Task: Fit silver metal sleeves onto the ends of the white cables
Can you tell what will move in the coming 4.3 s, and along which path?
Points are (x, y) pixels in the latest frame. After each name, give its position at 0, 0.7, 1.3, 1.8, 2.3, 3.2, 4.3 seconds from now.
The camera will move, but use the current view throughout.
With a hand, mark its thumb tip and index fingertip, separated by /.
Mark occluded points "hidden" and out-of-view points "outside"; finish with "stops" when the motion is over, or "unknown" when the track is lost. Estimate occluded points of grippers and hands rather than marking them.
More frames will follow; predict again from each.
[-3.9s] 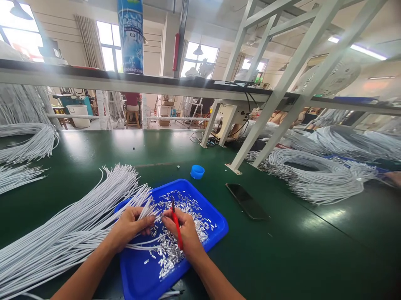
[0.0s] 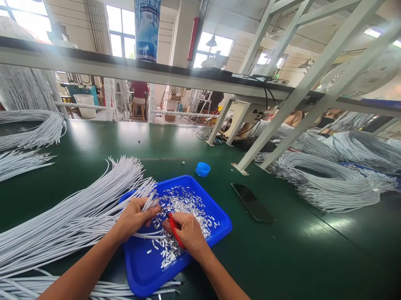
red-handled scissors: (174, 227) (169, 219) (179, 221) (176, 226) (176, 226) (174, 228) (162, 217)
left hand: (205, 210)/(198, 219) (208, 214)/(199, 222) (203, 209)/(198, 211) (203, 211)/(197, 211) (203, 207)/(197, 211) (204, 209)/(201, 213) (205, 210)/(196, 219)
right hand: (206, 224)/(220, 235) (212, 212)/(215, 221) (210, 217)/(215, 224) (208, 222)/(218, 233) (207, 223)/(219, 233) (208, 224)/(224, 235) (207, 210)/(211, 219)

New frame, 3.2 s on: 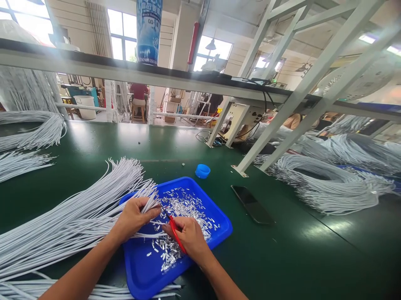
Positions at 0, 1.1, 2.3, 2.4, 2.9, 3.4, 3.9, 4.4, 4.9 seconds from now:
red-handled scissors: (174, 230) (162, 219) (182, 221) (183, 220) (174, 227) (173, 228) (170, 229) (180, 215) (190, 212)
left hand: (205, 211)/(201, 215) (205, 212)/(196, 221) (207, 216)/(204, 223) (205, 209)/(200, 220) (202, 206)/(197, 212) (202, 207)/(201, 207) (202, 207)/(200, 215) (203, 209)/(202, 215) (205, 214)/(205, 211)
right hand: (208, 226)/(225, 238) (208, 212)/(211, 221) (211, 216)/(210, 214) (213, 213)/(211, 218) (206, 221)/(212, 228) (207, 222)/(222, 234) (204, 223)/(217, 235) (211, 211)/(209, 211) (222, 203)/(222, 214)

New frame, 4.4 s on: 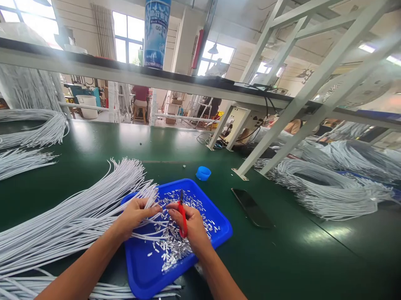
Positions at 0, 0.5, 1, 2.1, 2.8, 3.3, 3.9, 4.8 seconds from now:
red-handled scissors: (182, 215) (193, 212) (178, 227) (180, 225) (191, 215) (175, 227) (175, 227) (191, 212)
left hand: (205, 210)/(204, 216) (207, 215)/(207, 212) (203, 210)/(197, 215) (204, 205)/(199, 216) (207, 213)/(209, 211) (205, 209)/(201, 214) (205, 206)/(200, 218) (210, 221)/(203, 223)
right hand: (213, 212)/(211, 211) (224, 204)/(224, 215) (210, 221)/(218, 228) (211, 223)/(218, 228) (224, 204)/(223, 213) (210, 224)/(225, 234) (209, 226)/(219, 233) (227, 206)/(229, 215)

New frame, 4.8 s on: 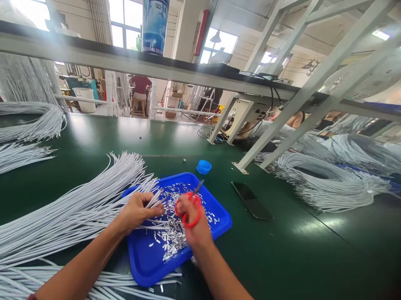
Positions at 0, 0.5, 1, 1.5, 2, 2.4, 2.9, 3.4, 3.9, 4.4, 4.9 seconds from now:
red-handled scissors: (191, 205) (180, 214) (178, 217) (174, 219) (181, 210) (196, 205) (174, 220) (174, 221) (178, 212) (189, 205) (175, 217)
left hand: (210, 214)/(203, 216) (205, 206)/(204, 200) (204, 202)/(206, 201) (207, 203)/(204, 209) (210, 209)/(202, 220) (208, 213)/(209, 212) (203, 201)/(202, 197) (205, 205)/(202, 204) (204, 201)/(200, 209) (209, 214)/(204, 216) (203, 204)/(196, 205)
right hand: (227, 199)/(229, 209) (211, 212)/(214, 214) (210, 215)/(223, 228) (208, 216)/(219, 228) (213, 207)/(209, 210) (230, 196)/(228, 205) (208, 214)/(219, 224) (208, 216)/(225, 227) (211, 212)/(216, 215) (225, 198)/(225, 210) (209, 212)/(218, 222)

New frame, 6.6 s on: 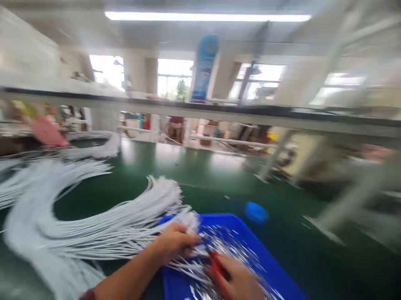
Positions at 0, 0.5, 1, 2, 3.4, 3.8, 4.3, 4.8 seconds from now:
red-handled scissors: (217, 268) (219, 264) (220, 259) (216, 248) (225, 236) (236, 234) (223, 239) (213, 239)
bunch of white cables: (116, 242) (117, 242) (119, 242) (150, 224) (155, 223) stops

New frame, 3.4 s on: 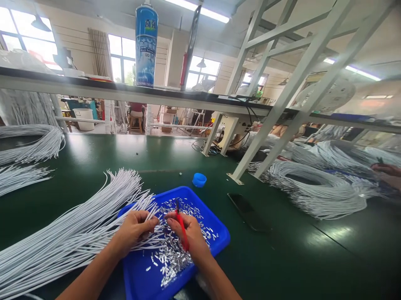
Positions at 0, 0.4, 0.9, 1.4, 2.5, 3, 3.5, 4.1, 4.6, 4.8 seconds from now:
red-handled scissors: (181, 224) (191, 218) (179, 227) (170, 231) (177, 228) (176, 234) (176, 236) (175, 236) (185, 223) (181, 226)
bunch of white cables: (83, 244) (89, 243) (89, 241) (87, 243) (84, 244) (89, 243) (83, 247) (83, 248) (89, 243) (93, 240)
left hand: (204, 220)/(196, 231) (207, 225)/(200, 231) (205, 225)/(200, 227) (201, 220)/(196, 224) (200, 211)/(202, 208) (203, 214)/(202, 219) (203, 214)/(202, 219) (204, 218)/(203, 220) (205, 218)/(204, 227) (209, 227)/(200, 238)
right hand: (210, 222)/(209, 223) (220, 214)/(219, 224) (206, 226)/(205, 224) (203, 231)/(207, 226) (210, 224)/(217, 232) (208, 230)/(218, 243) (207, 231)/(222, 245) (208, 232)/(227, 244) (214, 224)/(214, 227) (211, 226)/(210, 231)

